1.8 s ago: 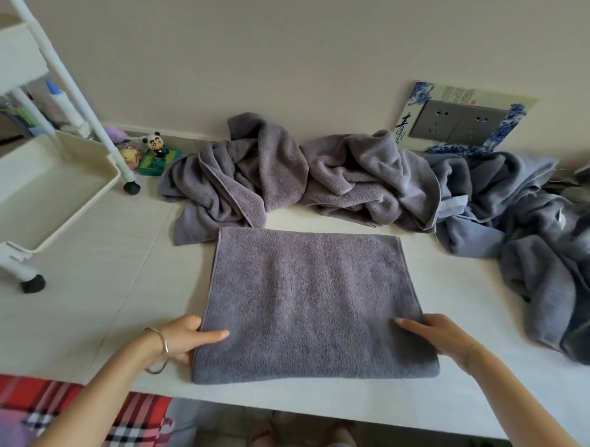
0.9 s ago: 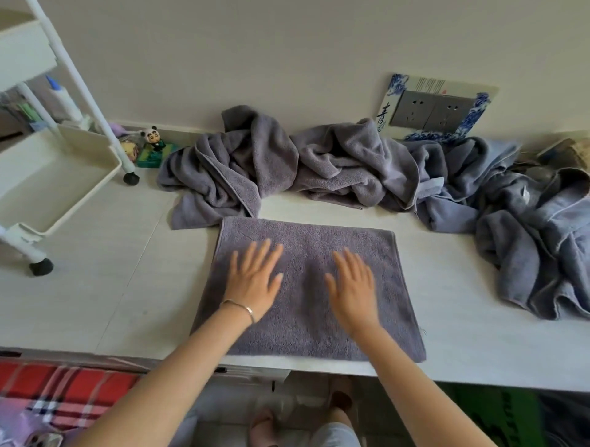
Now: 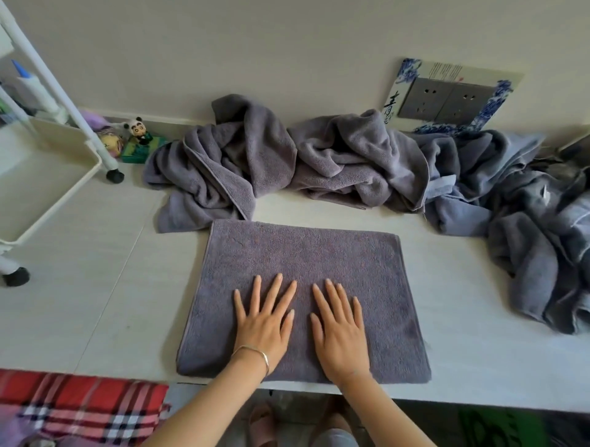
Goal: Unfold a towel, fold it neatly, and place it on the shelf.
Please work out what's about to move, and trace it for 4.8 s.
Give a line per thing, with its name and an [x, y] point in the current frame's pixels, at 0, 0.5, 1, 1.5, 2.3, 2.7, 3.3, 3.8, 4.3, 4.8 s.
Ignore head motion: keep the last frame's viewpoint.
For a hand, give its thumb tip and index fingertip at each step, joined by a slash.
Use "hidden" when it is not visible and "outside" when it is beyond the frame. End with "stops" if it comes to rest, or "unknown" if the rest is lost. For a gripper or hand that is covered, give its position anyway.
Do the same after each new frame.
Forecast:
gray-purple towel: [304, 298] [304, 298] [305, 299] [261, 303] [279, 297] [313, 294] [312, 296] [312, 296] [312, 296] [307, 293]
left hand: [291, 312]/[290, 288] [248, 286]/[236, 265] [196, 271]/[199, 260] [184, 269]/[208, 261] [249, 283]/[246, 279] [290, 269]/[287, 243] [278, 259]/[258, 235] [281, 301]/[271, 281] [257, 283]/[222, 272] [249, 282]/[243, 294]
right hand: [314, 315]/[317, 288] [391, 292]/[413, 283] [378, 274]/[373, 255] [213, 277]/[226, 248] [304, 259]/[312, 256] [350, 281]/[359, 280] [337, 258]/[354, 238] [328, 300]/[332, 273] [385, 285]/[390, 292] [358, 280]/[362, 283]

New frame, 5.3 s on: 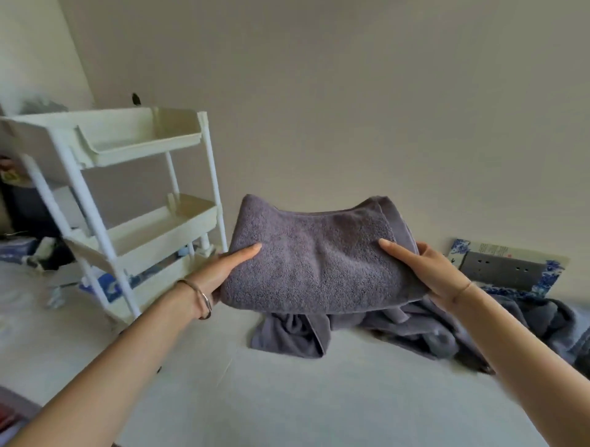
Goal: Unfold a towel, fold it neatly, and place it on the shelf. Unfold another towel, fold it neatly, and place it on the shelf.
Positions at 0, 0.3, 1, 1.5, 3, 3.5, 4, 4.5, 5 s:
gray-purple towel: [321, 259] [251, 163] [111, 80] [120, 117] [118, 120] [140, 120] stops
left hand: [265, 248]/[266, 252] [182, 140]/[169, 135] [28, 31]/outside [52, 80]/[3, 56] [129, 161]/[114, 130] [218, 182]/[202, 148] [322, 298]/[313, 273] [413, 357]/[403, 333] [567, 408]/[538, 378]
right hand: [380, 243]/[378, 248] [308, 122]/[306, 139] [150, 41]/[160, 54] [152, 85]/[161, 97] [152, 148]/[156, 134] [232, 171]/[229, 160] [350, 295]/[347, 293] [453, 385]/[455, 379] outside

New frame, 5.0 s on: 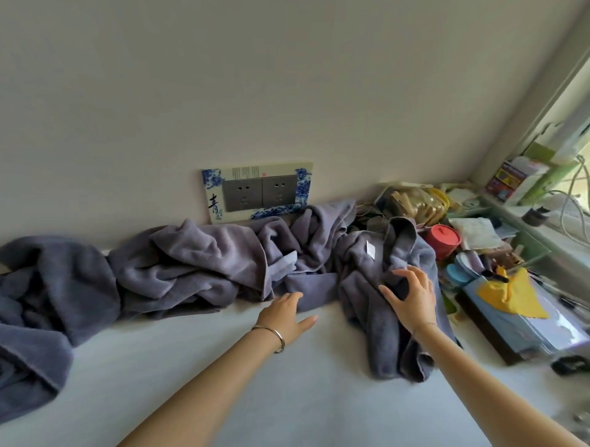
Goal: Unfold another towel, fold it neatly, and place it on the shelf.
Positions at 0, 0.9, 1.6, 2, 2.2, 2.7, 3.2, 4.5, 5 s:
gray-purple towel with white tag: [389, 295] [368, 320] [56, 441] outside outside [87, 432] [88, 439] outside hidden
left hand: [317, 314]/[301, 292] [346, 246]/[336, 252] outside outside outside outside [100, 368]/[100, 360] outside/[58, 244] outside
right hand: [380, 288]/[393, 275] [370, 282]/[368, 289] [69, 357]/[65, 338] outside/[62, 227] outside outside [135, 381]/[149, 359] [24, 230]/[36, 232] unknown

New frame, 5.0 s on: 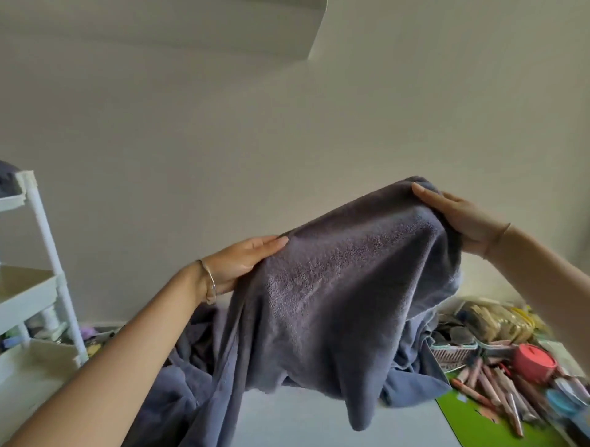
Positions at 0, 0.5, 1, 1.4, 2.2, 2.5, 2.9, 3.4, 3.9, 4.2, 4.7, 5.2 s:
gray-purple towel with white tag: [313, 313] [419, 350] outside outside [479, 445] outside outside outside outside outside outside outside
left hand: [286, 245]/[303, 253] [381, 232]/[390, 253] [371, 358]/[370, 363] [404, 371]/[394, 352] [460, 347]/[457, 346] [456, 383]/[449, 365] [408, 420]/[395, 390] outside outside outside [212, 391]/[206, 391] outside
right hand: [418, 193]/[395, 202] [529, 224]/[490, 228] [448, 376]/[451, 372] [472, 431]/[481, 431] [537, 397]/[532, 393] [525, 421]/[531, 413] [439, 419]/[438, 406] outside/[324, 441] outside outside [286, 379]/[296, 375] [180, 419]/[184, 415]

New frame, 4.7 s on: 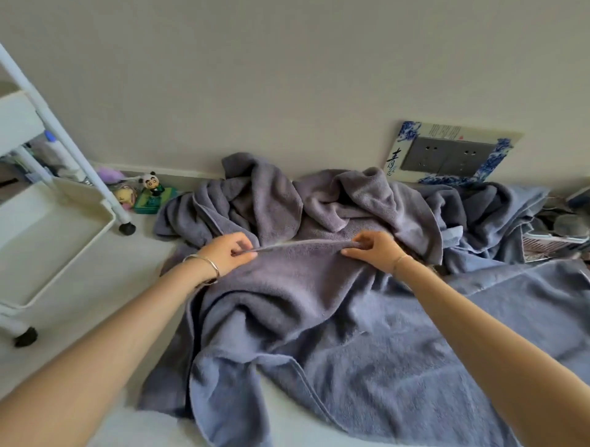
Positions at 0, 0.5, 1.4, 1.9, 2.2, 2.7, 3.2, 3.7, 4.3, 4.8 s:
gray-purple towel with white tag: [341, 336] [338, 336] [328, 320] [274, 298] [261, 306] [319, 324] stops
left hand: [256, 256]/[249, 255] [183, 305]/[173, 306] [148, 379]/[152, 361] [91, 300]/[109, 303] [46, 289]/[41, 304] [183, 327]/[184, 324] [247, 324]/[240, 306] [372, 373]/[353, 356] [501, 387]/[474, 363] [506, 358]/[480, 337]
right hand: [341, 253]/[352, 249] [224, 278]/[228, 275] [159, 319]/[173, 321] [110, 187]/[121, 197] [126, 205]/[129, 214] [198, 297]/[201, 278] [292, 327]/[300, 300] [408, 380]/[412, 348] [575, 412]/[575, 378] outside

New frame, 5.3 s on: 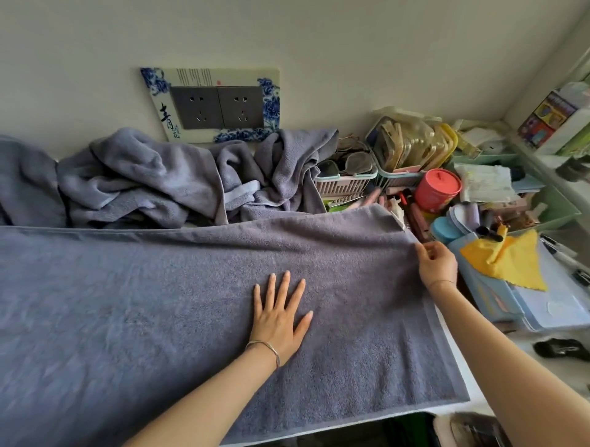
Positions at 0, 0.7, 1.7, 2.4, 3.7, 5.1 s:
gray-purple towel with white tag: [184, 323] [155, 325] [43, 340] [29, 369] outside outside
left hand: [306, 307]/[295, 287] [232, 310]/[228, 294] outside outside outside outside
right hand: [417, 242]/[418, 251] [349, 208]/[328, 201] [9, 270]/[26, 261] [124, 318]/[147, 289] outside outside

